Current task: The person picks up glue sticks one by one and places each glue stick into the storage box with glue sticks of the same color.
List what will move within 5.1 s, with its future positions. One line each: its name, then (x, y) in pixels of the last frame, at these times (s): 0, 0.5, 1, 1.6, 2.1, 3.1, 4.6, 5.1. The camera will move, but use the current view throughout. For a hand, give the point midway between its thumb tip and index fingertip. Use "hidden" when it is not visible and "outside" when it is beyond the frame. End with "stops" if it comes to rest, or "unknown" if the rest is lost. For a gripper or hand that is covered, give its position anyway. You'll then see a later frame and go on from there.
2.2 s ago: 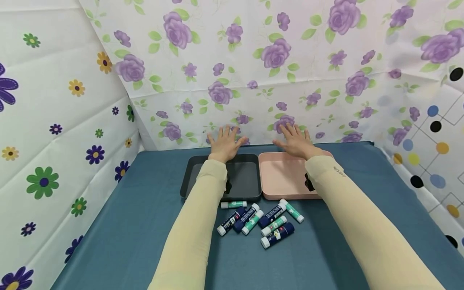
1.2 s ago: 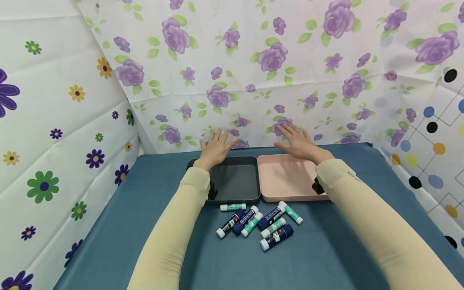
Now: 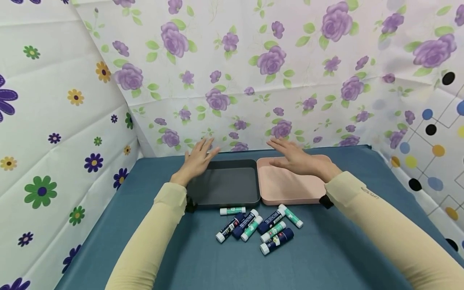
right hand: (265, 151) (263, 163) (263, 172) (262, 187) (264, 207) (269, 230) (273, 239) (276, 239)

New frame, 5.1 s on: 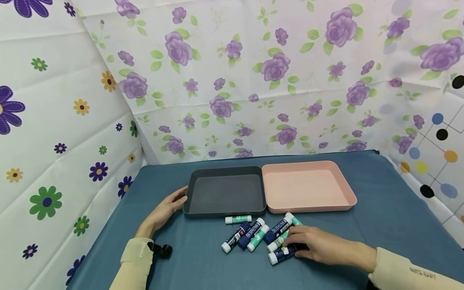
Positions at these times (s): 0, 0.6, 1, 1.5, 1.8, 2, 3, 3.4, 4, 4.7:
dark blue glue stick: (284, 253) (283, 247) (280, 218) (273, 194) (272, 188) (269, 183) (247, 170) (238, 167) (228, 163) (223, 162)
right hand: (284, 249) (283, 244) (279, 217) (272, 194) (270, 186) (268, 184) (248, 169) (240, 165) (229, 162) (225, 162)

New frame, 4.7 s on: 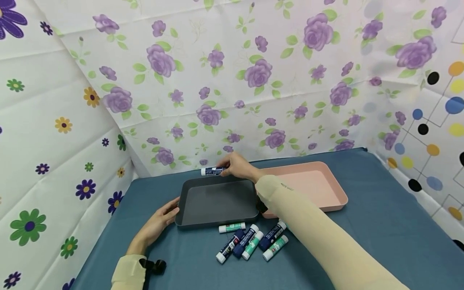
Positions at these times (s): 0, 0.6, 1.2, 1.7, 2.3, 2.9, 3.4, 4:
dark blue glue stick: (214, 171) (214, 171) (212, 176) (213, 178) (214, 184) (216, 186) (217, 189) (219, 190)
right hand: (216, 170) (215, 171) (214, 175) (216, 175) (217, 180) (218, 182) (219, 185) (221, 187)

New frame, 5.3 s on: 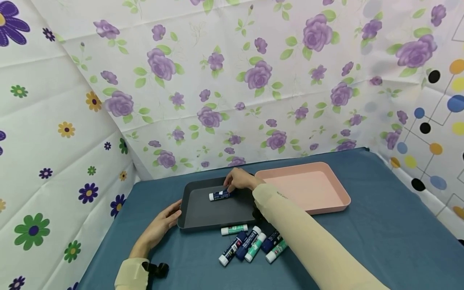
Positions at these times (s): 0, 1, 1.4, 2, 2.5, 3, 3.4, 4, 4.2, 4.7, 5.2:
right hand: (223, 187) (227, 180) (236, 182) (265, 205) (278, 227) (279, 238) (279, 240) (281, 246) stops

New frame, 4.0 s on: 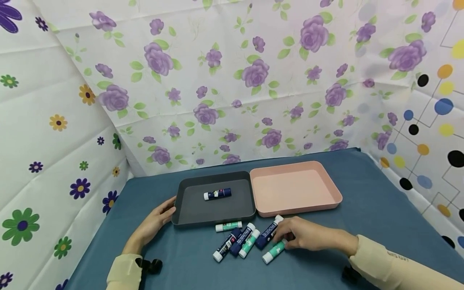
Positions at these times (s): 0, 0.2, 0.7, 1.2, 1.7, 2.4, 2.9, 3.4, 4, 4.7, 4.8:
green glue stick: (275, 251) (276, 252) (276, 252) (275, 251) (274, 244) (272, 215) (272, 190) (273, 177) (273, 169) stops
right hand: (274, 242) (274, 246) (274, 247) (274, 246) (273, 239) (271, 213) (272, 189) (274, 176) (273, 169) stops

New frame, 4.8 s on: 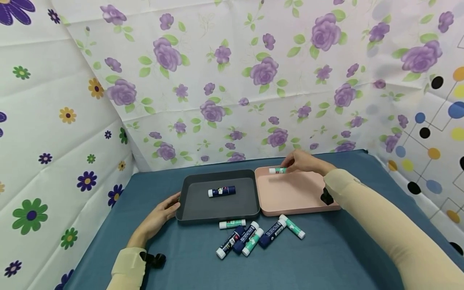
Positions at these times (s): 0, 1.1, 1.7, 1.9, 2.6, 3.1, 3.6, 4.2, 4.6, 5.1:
right hand: (279, 169) (282, 175) (283, 176) (283, 174) (276, 185) (272, 213) (268, 225) (269, 229) (269, 228) (270, 222)

